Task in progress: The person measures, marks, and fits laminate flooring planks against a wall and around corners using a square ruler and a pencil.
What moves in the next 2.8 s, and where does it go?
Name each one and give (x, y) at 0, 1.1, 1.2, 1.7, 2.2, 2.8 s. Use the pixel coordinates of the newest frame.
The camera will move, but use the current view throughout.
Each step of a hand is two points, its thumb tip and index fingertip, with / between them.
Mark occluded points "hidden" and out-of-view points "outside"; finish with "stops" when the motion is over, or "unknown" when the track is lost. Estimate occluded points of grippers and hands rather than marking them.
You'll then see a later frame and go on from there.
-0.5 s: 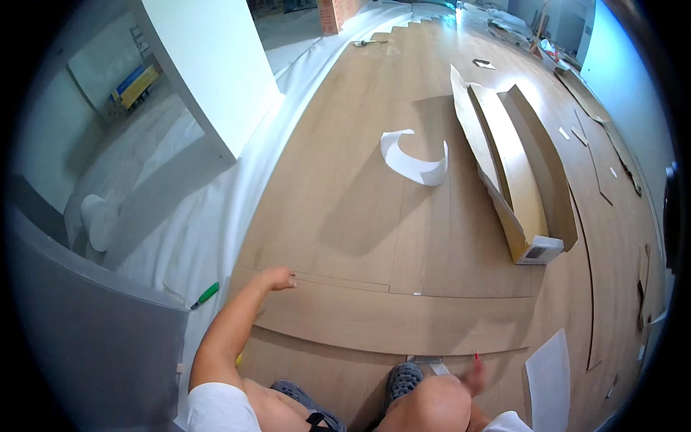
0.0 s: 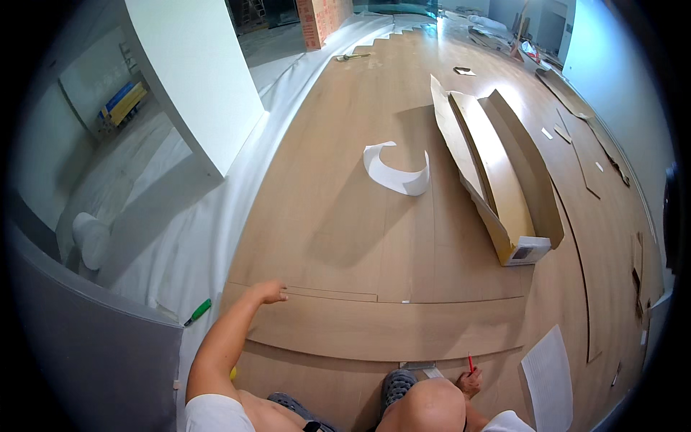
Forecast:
red pencil: (471, 365) (470, 365) (470, 366) (470, 366) (471, 370) (455, 369)
left hand: (288, 299)/(285, 288) (288, 302)/(286, 290) (288, 304)/(286, 293) (280, 315)/(279, 302) (270, 330)/(269, 318) (284, 353)/(284, 362)
right hand: (470, 372)/(476, 368) (468, 373)/(474, 370) (468, 374)/(474, 371) (469, 375)/(473, 371) (468, 377)/(473, 373) (445, 373)/(441, 373)

